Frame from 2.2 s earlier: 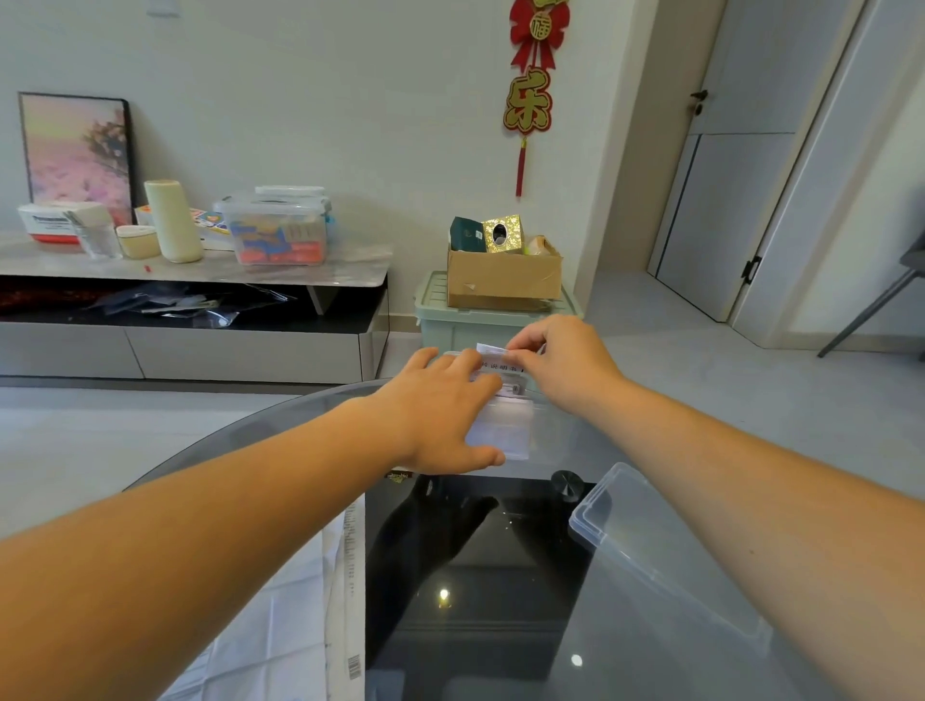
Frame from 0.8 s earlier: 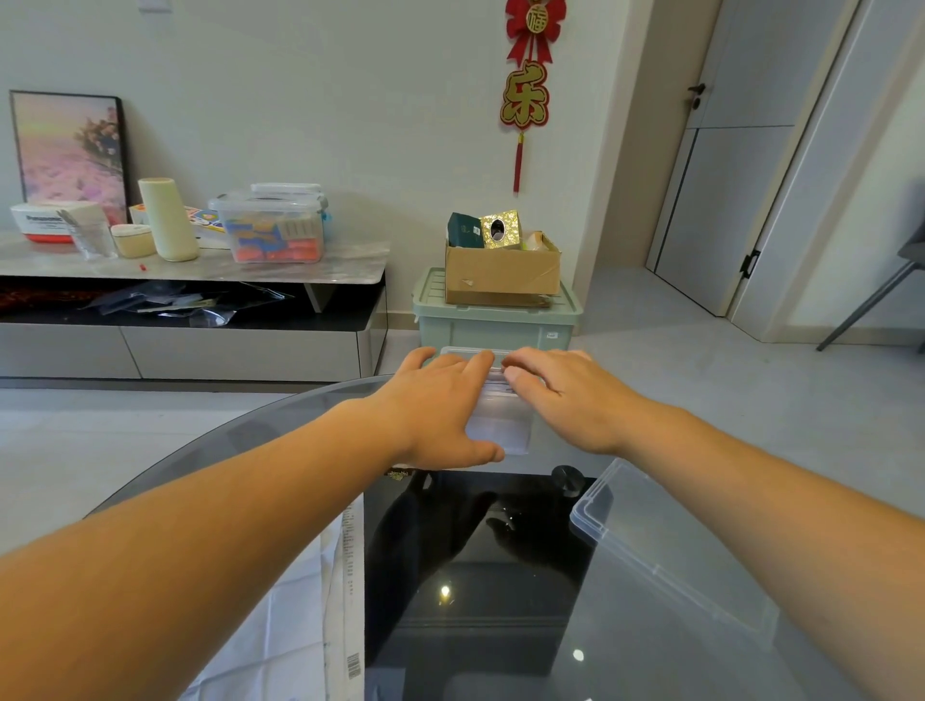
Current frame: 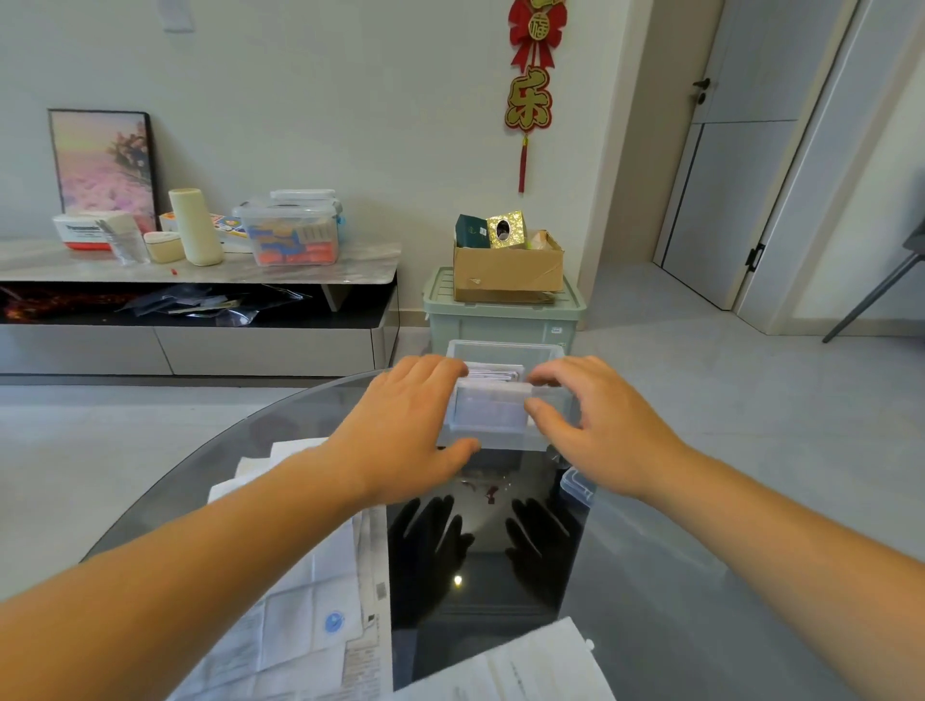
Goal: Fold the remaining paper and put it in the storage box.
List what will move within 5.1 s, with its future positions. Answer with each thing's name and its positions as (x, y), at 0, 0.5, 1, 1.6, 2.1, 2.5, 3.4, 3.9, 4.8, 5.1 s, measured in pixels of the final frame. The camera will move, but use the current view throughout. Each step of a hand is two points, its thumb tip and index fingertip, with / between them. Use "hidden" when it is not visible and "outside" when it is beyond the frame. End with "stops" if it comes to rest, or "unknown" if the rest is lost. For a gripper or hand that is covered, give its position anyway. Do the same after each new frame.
large printed sheet with blue logo: (513, 676) outside outside outside outside outside outside outside outside outside
left hand: (488, 438)/(476, 368) outside outside outside outside outside (444, 687)/(428, 656) outside/(410, 699) outside outside
right hand: (528, 397)/(521, 376) outside outside outside outside outside outside outside/(645, 624) outside/(592, 661) outside/(638, 651)

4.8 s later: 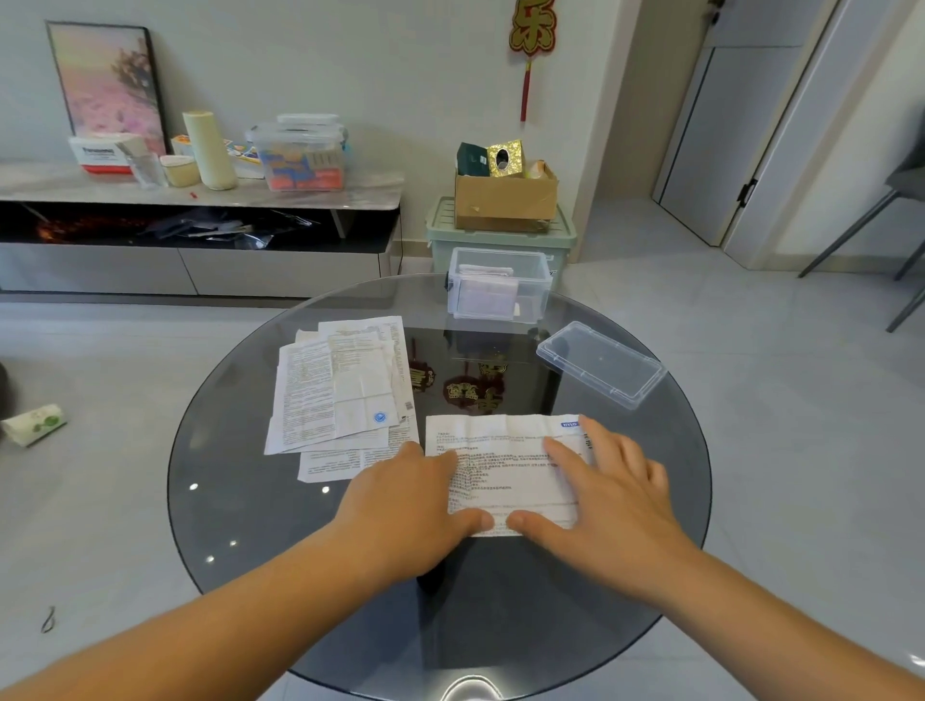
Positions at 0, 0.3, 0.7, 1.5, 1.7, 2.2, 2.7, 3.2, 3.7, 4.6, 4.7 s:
large printed sheet with blue logo: (506, 474) (511, 476) (510, 475) (508, 466) (526, 422) (523, 429) (485, 466) (486, 464) (491, 470) (491, 474) (495, 477)
left hand: (491, 511)/(459, 462) (489, 523)/(449, 457) (495, 527)/(456, 452) (502, 525)/(460, 456) (499, 462)/(470, 401) (467, 425)/(490, 423) (451, 494)/(422, 476) (475, 490)/(433, 446) (464, 487)/(444, 429) (488, 472)/(481, 450) (482, 460)/(482, 465)
right hand: (510, 505)/(545, 429) (548, 513)/(574, 427) (542, 473)/(567, 416) (556, 455)/(566, 451) (578, 391)/(572, 401) (557, 421)/(554, 417) (508, 485)/(521, 441) (479, 492)/(547, 414) (538, 487)/(583, 414) (494, 543)/(488, 482) (496, 560)/(488, 479)

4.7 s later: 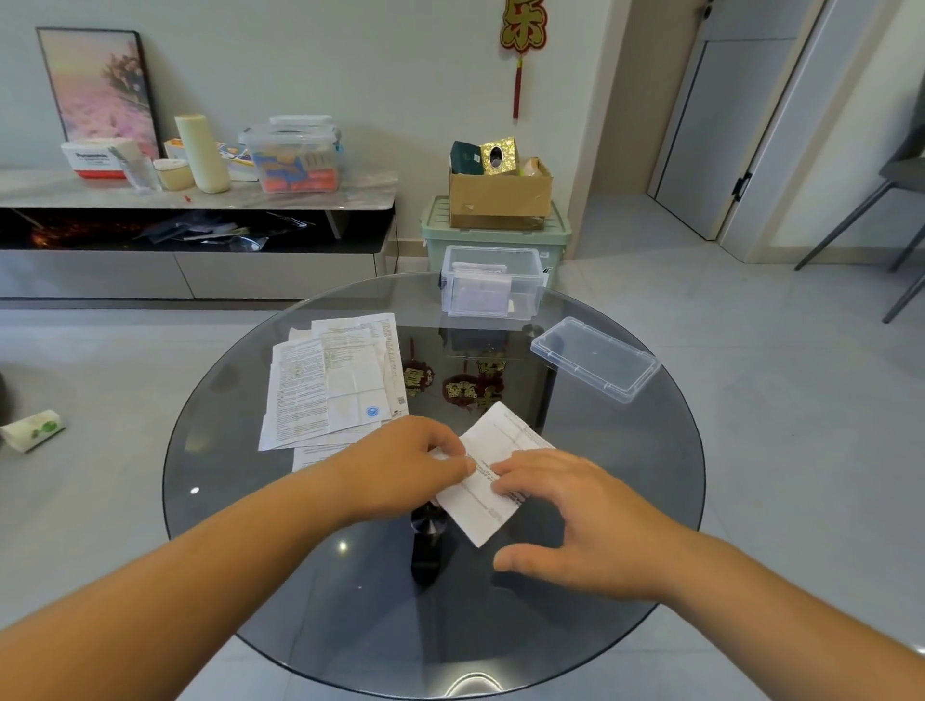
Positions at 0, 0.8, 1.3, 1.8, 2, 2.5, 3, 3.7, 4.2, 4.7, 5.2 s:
large printed sheet with blue logo: (488, 473) (502, 465) (506, 460) (504, 462) (504, 462) (500, 465) (495, 474) (500, 487) (505, 484) (508, 478) (515, 482)
left hand: (475, 455)/(475, 461) (479, 488)/(482, 487) (501, 481)/(479, 428) (496, 475)/(491, 409) (493, 474)/(493, 415) (487, 479)/(489, 418) (505, 500)/(490, 432) (472, 518)/(486, 473) (488, 506)/(494, 470) (493, 468)/(486, 468) (510, 473)/(508, 432)
right hand: (490, 555)/(482, 475) (499, 509)/(497, 476) (514, 471)/(535, 421) (492, 473)/(534, 399) (493, 473)/(526, 399) (529, 481)/(546, 408) (504, 503)/(493, 476) (492, 559)/(483, 465) (499, 546)/(490, 462) (507, 486)/(505, 489) (518, 468)/(509, 438)

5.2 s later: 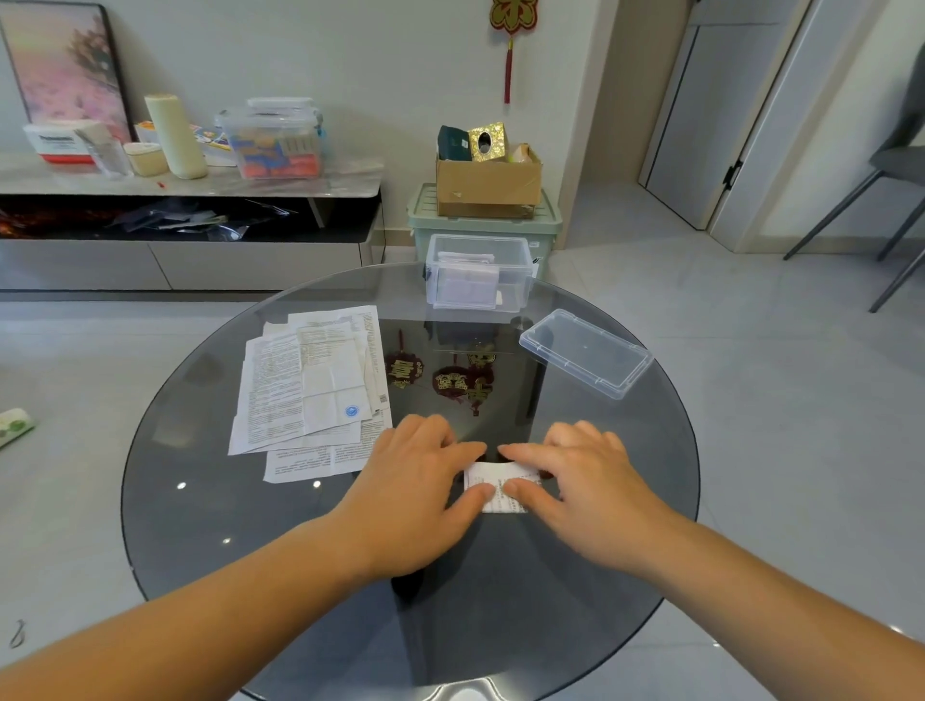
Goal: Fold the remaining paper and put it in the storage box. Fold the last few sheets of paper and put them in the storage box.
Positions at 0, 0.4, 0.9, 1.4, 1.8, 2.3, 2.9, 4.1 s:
large printed sheet with blue logo: (502, 486) (503, 483) (502, 484) (503, 485) (501, 482) (487, 266) (474, 235) (480, 254)
left hand: (496, 477)/(494, 433) (506, 490)/(495, 444) (490, 483)/(481, 445) (495, 491)/(483, 458) (498, 490)/(497, 451) (487, 279)/(476, 250) (475, 302)/(469, 258) (473, 299)/(475, 238)
right hand: (505, 472)/(495, 438) (499, 485)/(488, 435) (501, 493)/(512, 433) (505, 484)/(514, 460) (496, 492)/(505, 468) (498, 256)/(495, 262) (486, 227)/(478, 228) (481, 238)/(470, 246)

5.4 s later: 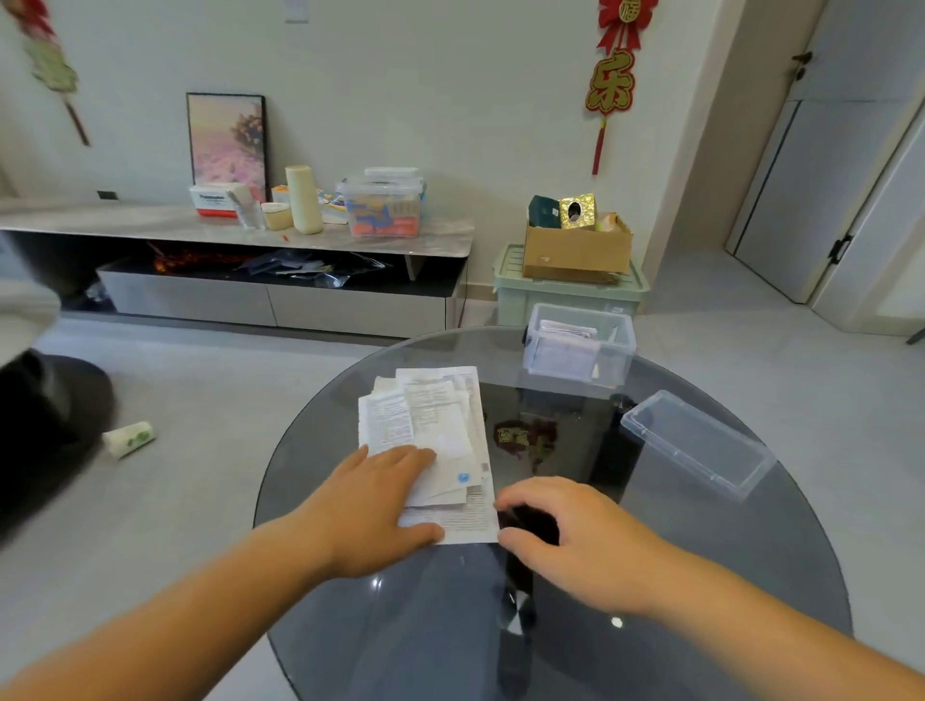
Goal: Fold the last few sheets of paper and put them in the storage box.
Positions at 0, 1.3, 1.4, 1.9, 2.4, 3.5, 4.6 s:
printed form with round blue stamp: (416, 445) (527, 509) (550, 541) (581, 571) (570, 531) (574, 538) (577, 559)
left hand: (448, 516)/(441, 443) (533, 565)/(522, 568) (578, 602)/(563, 592) (598, 663)/(556, 627) (549, 494)/(529, 491) (589, 565)/(557, 511) (569, 525)/(568, 520)
right hand: (495, 526)/(482, 503) (565, 615)/(566, 478) (598, 673)/(580, 527) (632, 668)/(616, 596) (598, 544)/(626, 458) (611, 549)/(603, 502) (603, 624)/(591, 541)

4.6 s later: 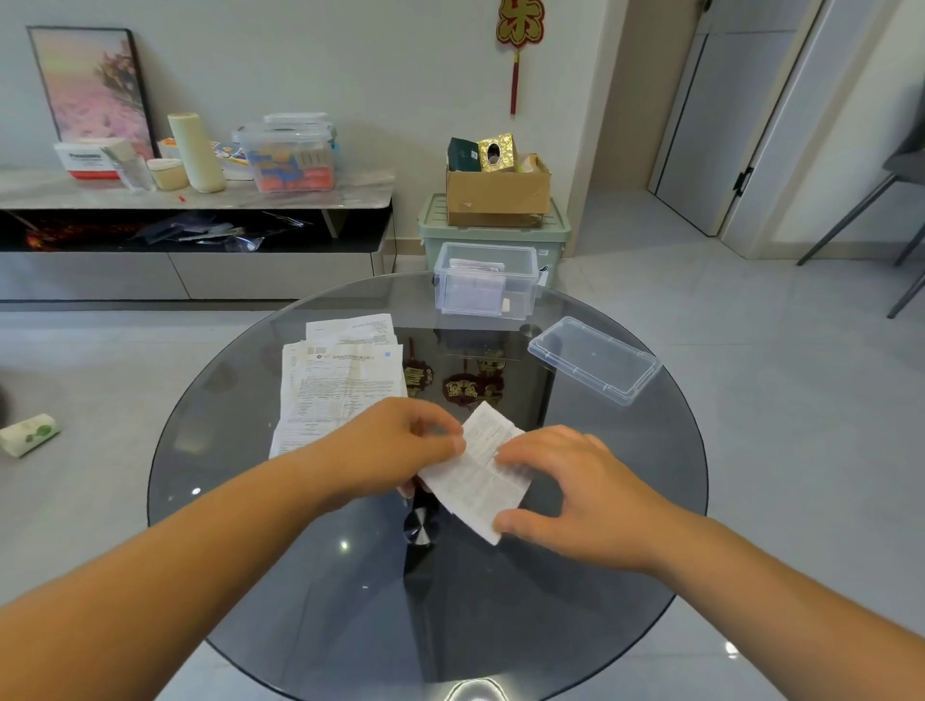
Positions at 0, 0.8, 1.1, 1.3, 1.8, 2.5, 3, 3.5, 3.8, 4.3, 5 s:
printed form with round blue stamp: (478, 471) (506, 450) (514, 442) (512, 446) (515, 455) (494, 468) (499, 475) (498, 452) (508, 449) (505, 458) (502, 472)
left hand: (464, 440)/(466, 437) (493, 478)/(464, 483) (495, 452)/(454, 457) (504, 454)/(500, 426) (500, 466)/(509, 432) (506, 508)/(478, 444) (491, 468)/(464, 463) (486, 468)/(481, 474) (495, 449)/(468, 457) (500, 468)/(473, 441) (508, 488)/(484, 448)
right hand: (491, 518)/(488, 453) (509, 443)/(510, 428) (503, 455)/(541, 373) (495, 454)/(511, 410) (530, 465)/(547, 402) (507, 499)/(502, 467) (485, 531)/(486, 466) (504, 460)/(499, 466) (503, 457)/(505, 441) (510, 478)/(520, 426) (499, 466)/(508, 453)

